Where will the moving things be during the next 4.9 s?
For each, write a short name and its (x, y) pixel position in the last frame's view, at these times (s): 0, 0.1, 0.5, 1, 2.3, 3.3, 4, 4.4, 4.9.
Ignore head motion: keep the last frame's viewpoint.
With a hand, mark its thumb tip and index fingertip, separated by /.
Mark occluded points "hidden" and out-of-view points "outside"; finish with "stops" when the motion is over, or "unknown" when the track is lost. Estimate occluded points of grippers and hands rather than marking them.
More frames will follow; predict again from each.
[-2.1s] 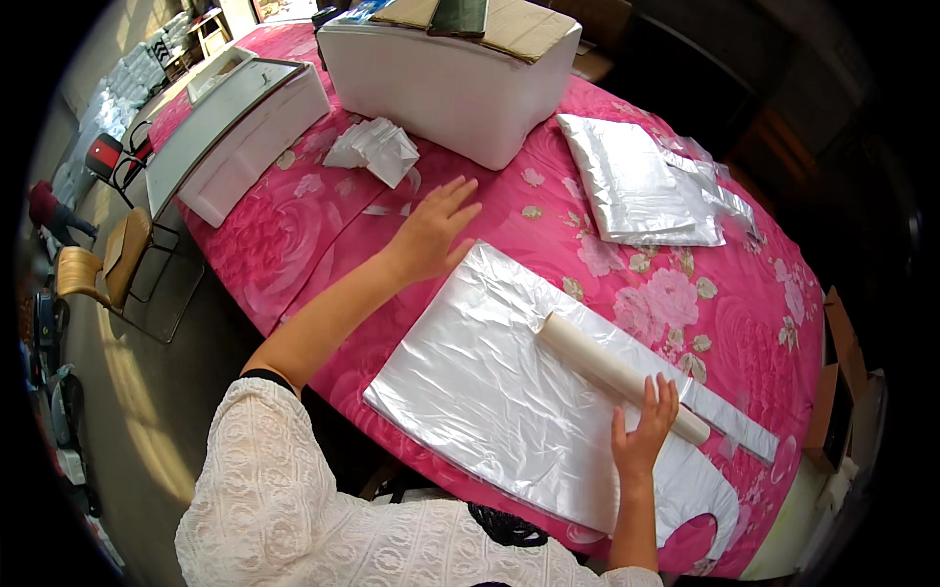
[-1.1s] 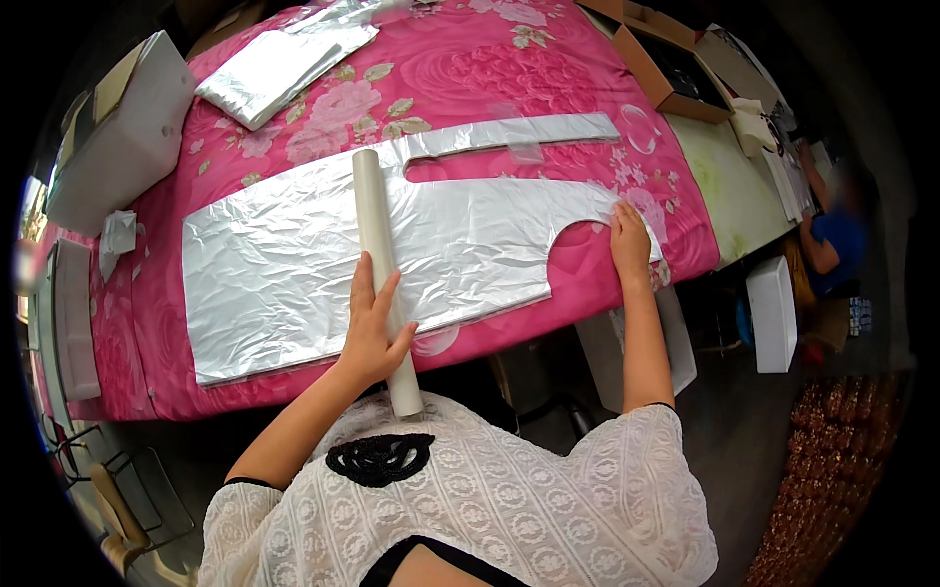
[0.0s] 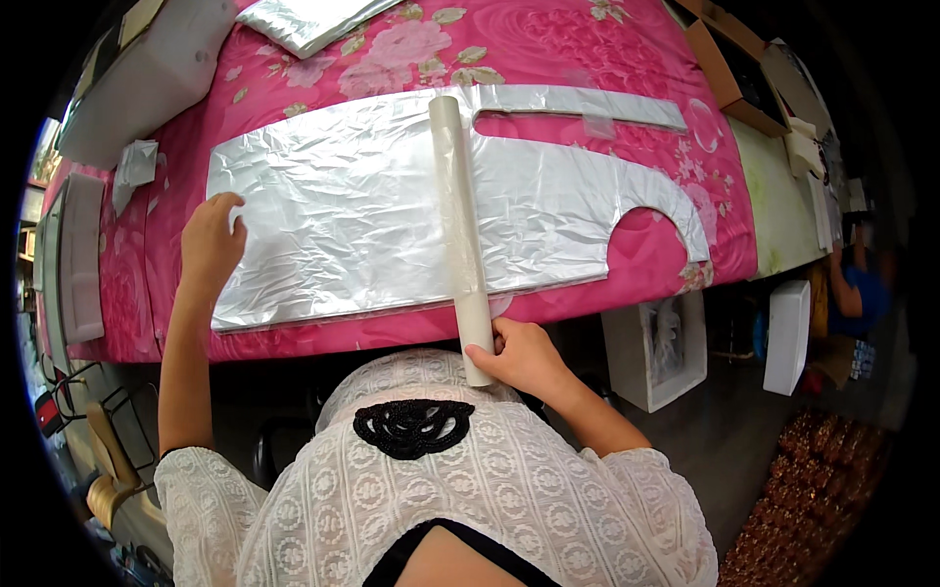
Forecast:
cream-white roller tube: (463, 242) (466, 244) (469, 244) (468, 244) (460, 242) (249, 279) (315, 217) (322, 210) (313, 240)
thin translucent plastic apron: (352, 213) (357, 211) (357, 211) (355, 210) (325, 219) (231, 259) (303, 194) (316, 177) (302, 196)
left hand: (234, 220)/(235, 199) (324, 202)/(331, 171) (444, 243)/(441, 192) unknown
right hand: (466, 351)/(493, 347) (476, 352)/(501, 349) (482, 338)/(501, 334) (503, 84)/(487, 87) (441, 280)/(420, 226) (219, 275)/(220, 215) (292, 239)/(287, 212) (338, 271)/(329, 238) (316, 321)/(304, 293)

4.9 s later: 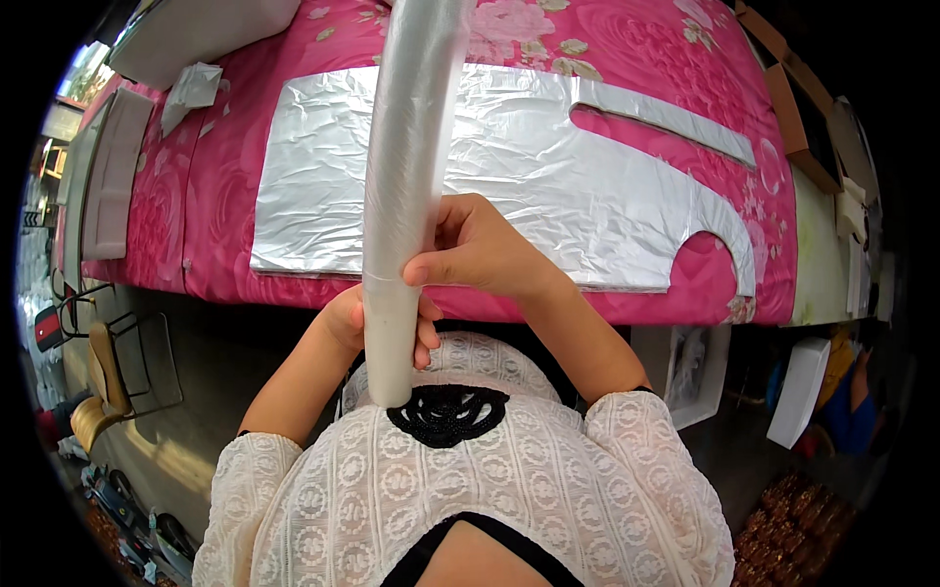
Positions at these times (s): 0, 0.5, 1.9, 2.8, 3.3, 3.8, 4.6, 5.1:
cream-white roller tube: (399, 191) (416, 247) (485, 192) (536, 195) (493, 97) stops
thin translucent plastic apron: (408, 139) (447, 189) (487, 161) (477, 165) (472, 195) (473, 201) (474, 177) (473, 171)
left hand: (345, 312)/(440, 311) (403, 294)/(401, 296) (467, 278)/(485, 219) (477, 320)/(492, 258) (462, 326)/(481, 280) (446, 286)/(448, 280) (449, 199)/(441, 173) (466, 222)/(471, 173)
right hand: (400, 275)/(385, 243) (457, 208)/(456, 196) (518, 88)/(520, 92) (563, 216)/(547, 180) (503, 117)/(484, 90) (498, 259)/(473, 239) (488, 198)/(494, 206) (491, 197)/(484, 164)

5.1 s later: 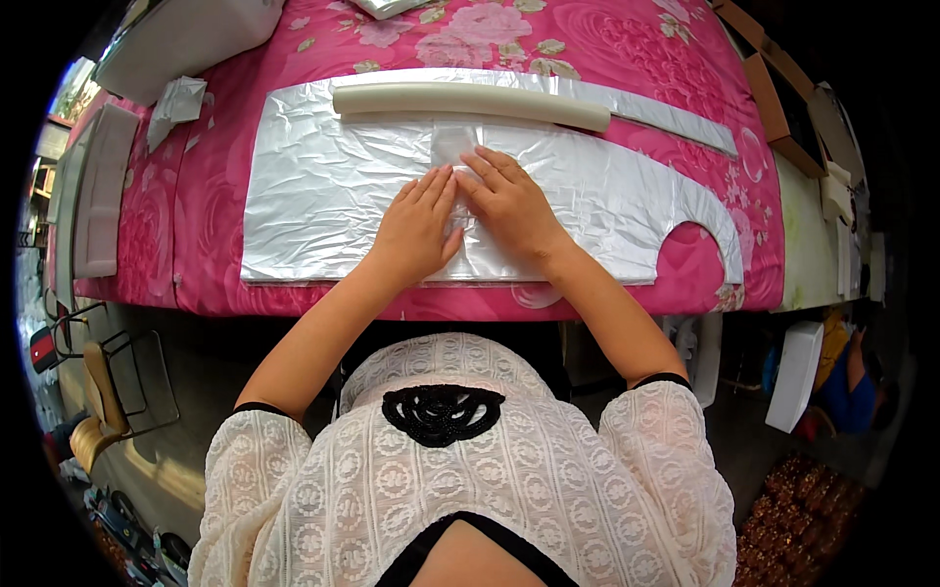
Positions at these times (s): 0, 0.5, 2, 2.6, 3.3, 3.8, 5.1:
thin translucent plastic apron: (455, 173) (462, 187) (465, 232) (454, 211) (470, 205) (450, 185) (296, 47)
left hand: (450, 224)/(453, 175) (441, 241)/(461, 221) (448, 287)/(466, 272) (441, 237)/(428, 200) (496, 251)/(462, 173) (405, 290)/(411, 285) (338, 87)/(331, 53)
right hand: (474, 198)/(465, 165) (494, 222)/(470, 211) (489, 272)/(479, 263) (480, 217)/(483, 226) (476, 214)/(489, 226) (416, 219)/(418, 169) (525, 129)/(531, 92)

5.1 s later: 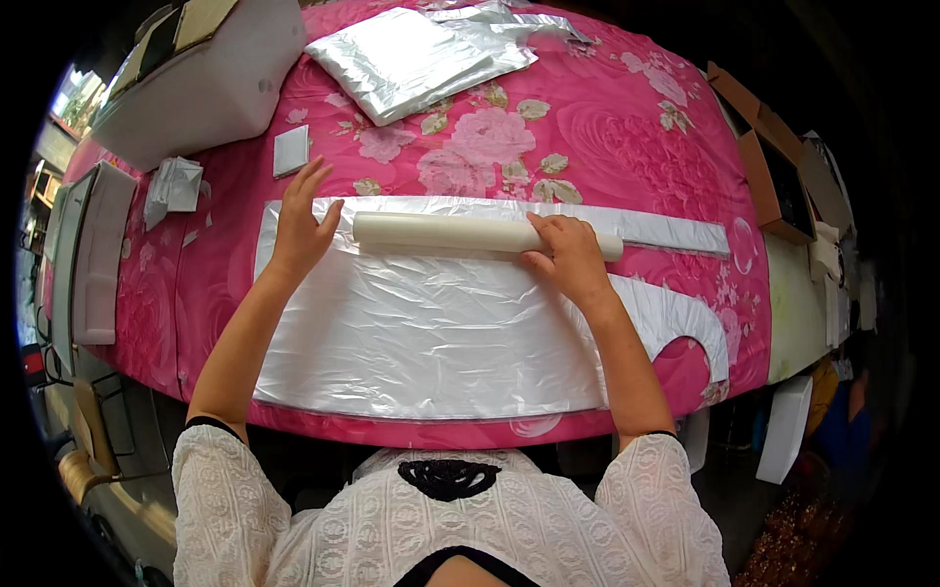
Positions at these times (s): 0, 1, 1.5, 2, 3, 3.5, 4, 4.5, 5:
cream-white roller tube: (488, 235) (533, 341) (541, 346) (527, 342) (530, 343) (530, 343) (530, 343) (455, 344) (289, 335)
thin translucent plastic apron: (477, 308) (516, 303) (469, 313) (432, 313) (409, 300) (423, 315) (390, 321) (401, 320) (284, 309)
left hand: (336, 204)/(327, 165) (547, 401)/(558, 357) (383, 342)/(386, 346) (380, 309)/(392, 280) (503, 372)/(510, 318) (507, 372)/(509, 320) (486, 380)/(491, 334) (300, 374)/(284, 335) (273, 419)/(254, 392)
right hand: (524, 257)/(531, 218) (703, 331)/(708, 330) (508, 448)/(529, 424) (517, 444)/(534, 443) (601, 197)/(584, 194) (461, 225)/(454, 190) (394, 404)/(372, 367) (400, 416)/(372, 374) (285, 352)/(270, 316)

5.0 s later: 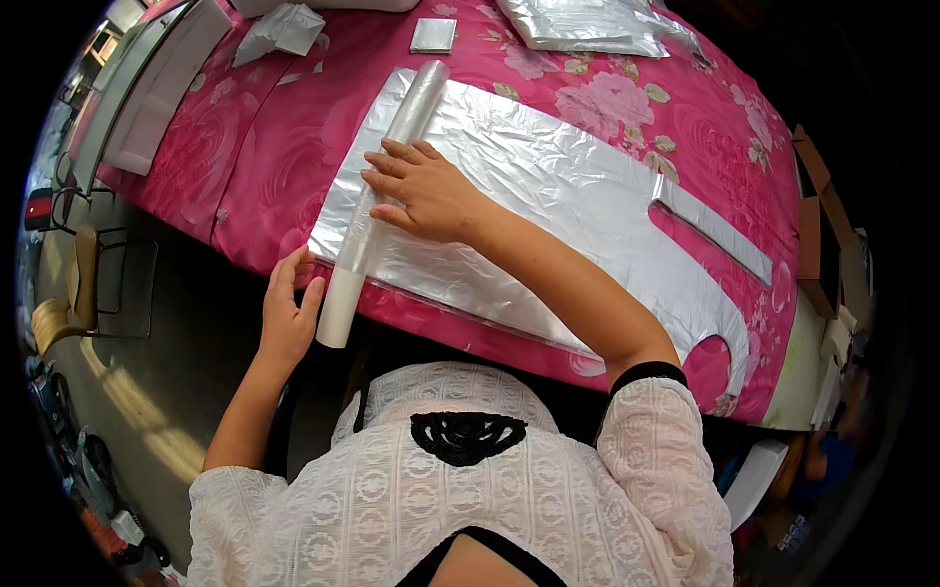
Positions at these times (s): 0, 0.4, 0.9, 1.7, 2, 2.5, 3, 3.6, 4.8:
cream-white roller tube: (374, 198) (358, 186) (492, 223) (461, 312) (468, 317) (512, 326) (542, 255) (640, 240) (588, 164)
thin translucent plastic apron: (385, 169) (367, 154) (521, 189) (526, 272) (539, 255) (568, 244) (568, 229) (557, 242) (556, 251)
left hand: (320, 281)/(307, 248) (356, 318)/(348, 271) (457, 343)/(475, 324) (441, 355)/(439, 359) (430, 374)/(429, 369) (426, 347)/(436, 311) (509, 356)/(539, 297) (516, 371)/(547, 310) (523, 337)/(531, 332)
right hand: (371, 209)/(365, 170) (338, 168)/(381, 117) (489, 198)/(488, 171) (588, 215)/(583, 222) (631, 209)/(628, 212) (659, 195)/(655, 197) (620, 161)/(620, 159) (643, 268)/(657, 238) (558, 306)/(539, 282)

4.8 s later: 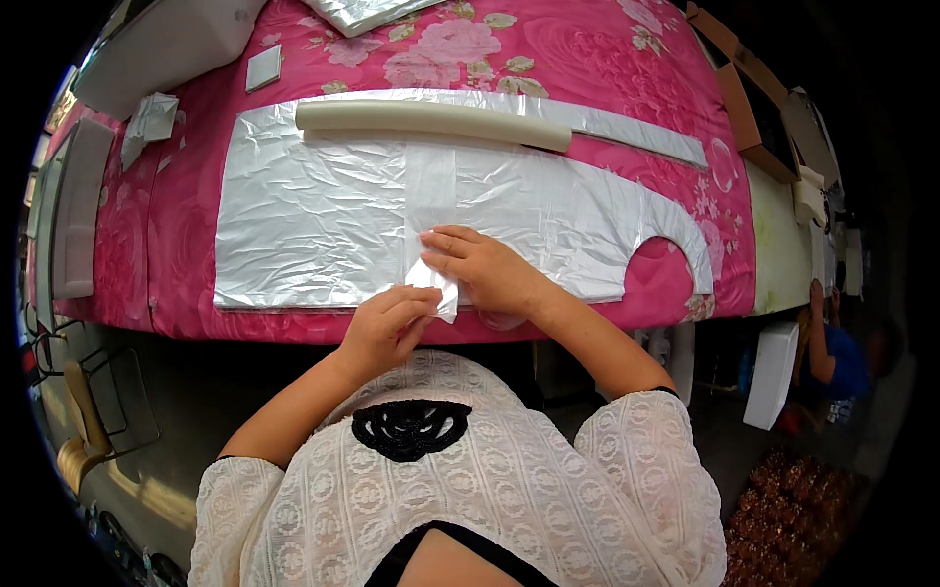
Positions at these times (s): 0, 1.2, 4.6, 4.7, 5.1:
thin translucent plastic apron: (430, 217) (433, 189) (270, 73) (268, 73) (264, 61)
left hand: (427, 313)/(430, 306) (440, 257)/(431, 203) (257, 74)/(244, 72) (260, 75)/(245, 70) (307, 135)/(304, 105)
right hand: (460, 269)/(427, 253) (452, 215)/(465, 191) (397, 267)/(390, 250) (402, 263)/(394, 245) (498, 148)/(493, 111)

